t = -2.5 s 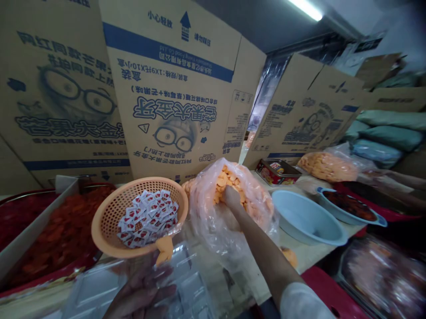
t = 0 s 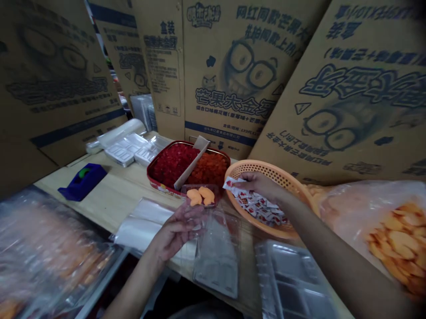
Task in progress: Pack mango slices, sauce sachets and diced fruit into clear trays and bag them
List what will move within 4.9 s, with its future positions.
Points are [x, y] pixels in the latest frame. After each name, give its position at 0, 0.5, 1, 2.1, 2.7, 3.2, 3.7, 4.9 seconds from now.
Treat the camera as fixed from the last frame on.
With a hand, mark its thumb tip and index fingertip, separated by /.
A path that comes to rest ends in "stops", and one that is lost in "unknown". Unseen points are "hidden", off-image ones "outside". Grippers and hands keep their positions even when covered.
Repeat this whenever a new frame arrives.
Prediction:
clear plastic compartment tray: [194, 220] [191, 223] [182, 222] [153, 217] [152, 214] [140, 208] [145, 204] [140, 203]
orange mango slice: [207, 196] [200, 195] [186, 196] [150, 194] [147, 194] [134, 189] [139, 186] [133, 184]
pair of white and red sauce sachets: [234, 184] [200, 213] [183, 219] [150, 214] [149, 212] [139, 205] [144, 200] [138, 200]
orange diced fruit pieces: hidden hidden hidden hidden [165, 223] [156, 211] hidden [156, 205]
left hand: [192, 227]/[192, 198] [186, 233]/[187, 200] [166, 235]/[170, 201] [136, 231]/[136, 202] [135, 230]/[135, 202] [128, 222]/[124, 199] [136, 216]/[131, 195] [130, 213]/[124, 196]
right hand: [233, 185]/[234, 187] [208, 203]/[203, 201] [200, 191]/[197, 193] [195, 188]/[195, 188] [197, 191]/[198, 186] [204, 185]/[202, 185] [140, 213]/[141, 214] [201, 181]/[200, 184]

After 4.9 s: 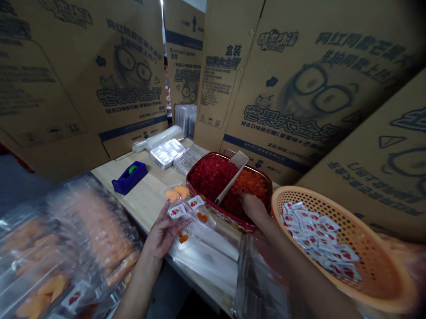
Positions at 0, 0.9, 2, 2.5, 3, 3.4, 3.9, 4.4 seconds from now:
clear plastic compartment tray: [188, 211] [188, 211] [203, 252] [201, 253] [208, 263] [212, 277] [221, 269] [270, 283]
clear plastic tray lid: hidden hidden [257, 286] [259, 285] [229, 276] [213, 270] [221, 268] [270, 282]
orange mango slice: [182, 191] [182, 190] [203, 219] [201, 224] [211, 227] [216, 228] [225, 230] [290, 249]
pair of white and red sauce sachets: [186, 207] [186, 206] [202, 242] [200, 245] [208, 255] [206, 266] [221, 259] [273, 273]
orange diced fruit pieces: [202, 217] [202, 217] [221, 264] [219, 269] [226, 282] [231, 287] [240, 296] outside
orange diced fruit pieces: [182, 237] [181, 237] [191, 286] [188, 289] [194, 298] [197, 301] [202, 304] [239, 293]
red diced fruit pieces: hidden hidden [207, 275] [204, 281] [211, 293] [214, 295] [221, 300] [262, 309]
left hand: [178, 220]/[173, 200] [176, 221]/[171, 197] [189, 259]/[188, 225] [188, 266]/[186, 227] [193, 258]/[195, 229] [201, 262]/[201, 235] [208, 266]/[207, 231] [213, 223]/[210, 219]
right hand: [243, 200]/[239, 201] [214, 178]/[212, 177] [265, 248]/[258, 236] [270, 243]/[265, 239] [232, 220]/[231, 231] [197, 212]/[199, 211] [230, 243]/[224, 237] [293, 272]/[288, 261]

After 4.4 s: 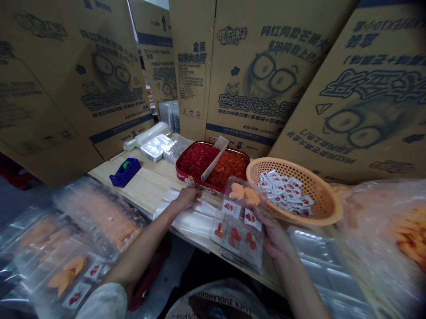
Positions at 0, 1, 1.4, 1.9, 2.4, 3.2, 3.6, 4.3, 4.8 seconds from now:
clear plastic compartment tray: [240, 221] [254, 215] [266, 196] [248, 166] [247, 167] [248, 169] [240, 177] [227, 182] [225, 186]
clear plastic tray lid: [240, 221] [254, 215] [267, 196] [250, 167] [249, 168] [251, 169] [242, 177] [228, 183] [226, 186]
clear plastic packaging bag: [188, 213] [202, 204] [203, 203] [202, 220] [204, 222] [205, 221] [203, 217] [203, 228] [205, 225]
orange mango slice: [252, 196] [272, 194] [291, 179] [278, 160] [274, 162] [277, 164] [265, 167] [246, 165] [243, 168]
pair of white and red sauce sachets: [242, 214] [257, 209] [271, 190] [253, 163] [246, 166] [248, 170] [241, 178] [228, 182] [226, 185]
orange diced fruit pieces: [251, 240] [262, 237] [270, 217] hidden hidden hidden hidden hidden hidden
orange diced fruit pieces: [219, 231] [230, 221] [238, 194] hidden hidden hidden hidden hidden hidden
red diced fruit pieces: [234, 237] [245, 230] [253, 206] hidden hidden hidden hidden hidden hidden
left hand: [202, 197]/[200, 195] [205, 192]/[204, 186] [203, 194]/[200, 201] [207, 220]/[197, 218] [206, 228]/[198, 226] [201, 220]/[195, 223] [195, 216]/[189, 219] [199, 208]/[200, 207] [201, 208]/[201, 200]
right hand: [253, 208]/[252, 205] [271, 207]/[270, 203] [285, 188]/[284, 186] [269, 165]/[267, 160] [264, 167]/[263, 163] [263, 173]/[268, 169] [257, 179]/[258, 174] [243, 179]/[244, 175] [240, 182]/[242, 177]

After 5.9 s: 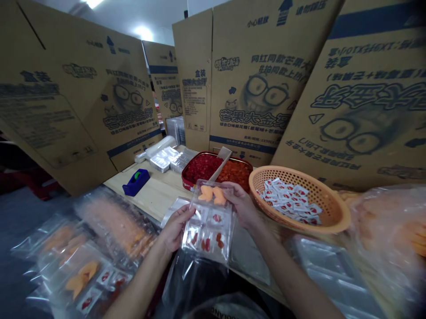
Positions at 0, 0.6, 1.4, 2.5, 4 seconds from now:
clear plastic compartment tray: [210, 222] [194, 261] outside [75, 298] [102, 280]
clear plastic tray lid: [210, 222] [194, 261] hidden hidden hidden
clear plastic packaging bag: [208, 230] [192, 260] outside [75, 298] [102, 280]
orange mango slice: [219, 196] [208, 235] hidden hidden hidden
pair of white and red sauce sachets: [208, 215] [195, 263] hidden hidden hidden
left hand: [195, 209]/[198, 208] [189, 209]/[192, 204] outside [69, 292]/[55, 290] [44, 264]/[48, 263]
right hand: [223, 191]/[225, 183] [202, 220]/[196, 220] outside [75, 287]/[76, 295] [106, 311]/outside

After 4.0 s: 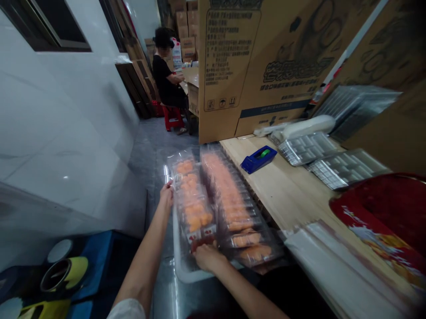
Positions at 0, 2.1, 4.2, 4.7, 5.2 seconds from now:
clear plastic compartment tray: [199, 226] [192, 187] [189, 182] hidden hidden
clear plastic packaging bag: [199, 226] [192, 187] [189, 182] hidden hidden
left hand: [173, 181]/[173, 181] [191, 198]/[188, 196] unknown
right hand: [199, 256]/[196, 262] [187, 217]/[189, 214] unknown

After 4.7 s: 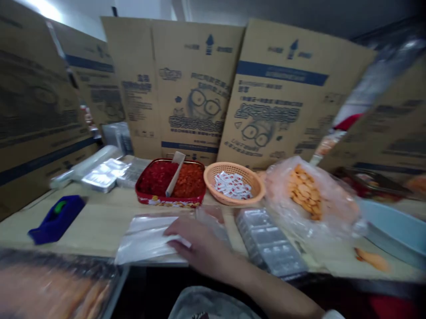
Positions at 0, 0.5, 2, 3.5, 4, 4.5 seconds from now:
clear plastic compartment tray: [268, 241] [268, 241] [280, 237] hidden hidden [270, 230]
right hand: [171, 242]/[163, 239] [263, 211]/[257, 210] [281, 205]/[275, 203] [319, 189]/[312, 187] [277, 181]/[271, 181] [288, 182]/[287, 181]

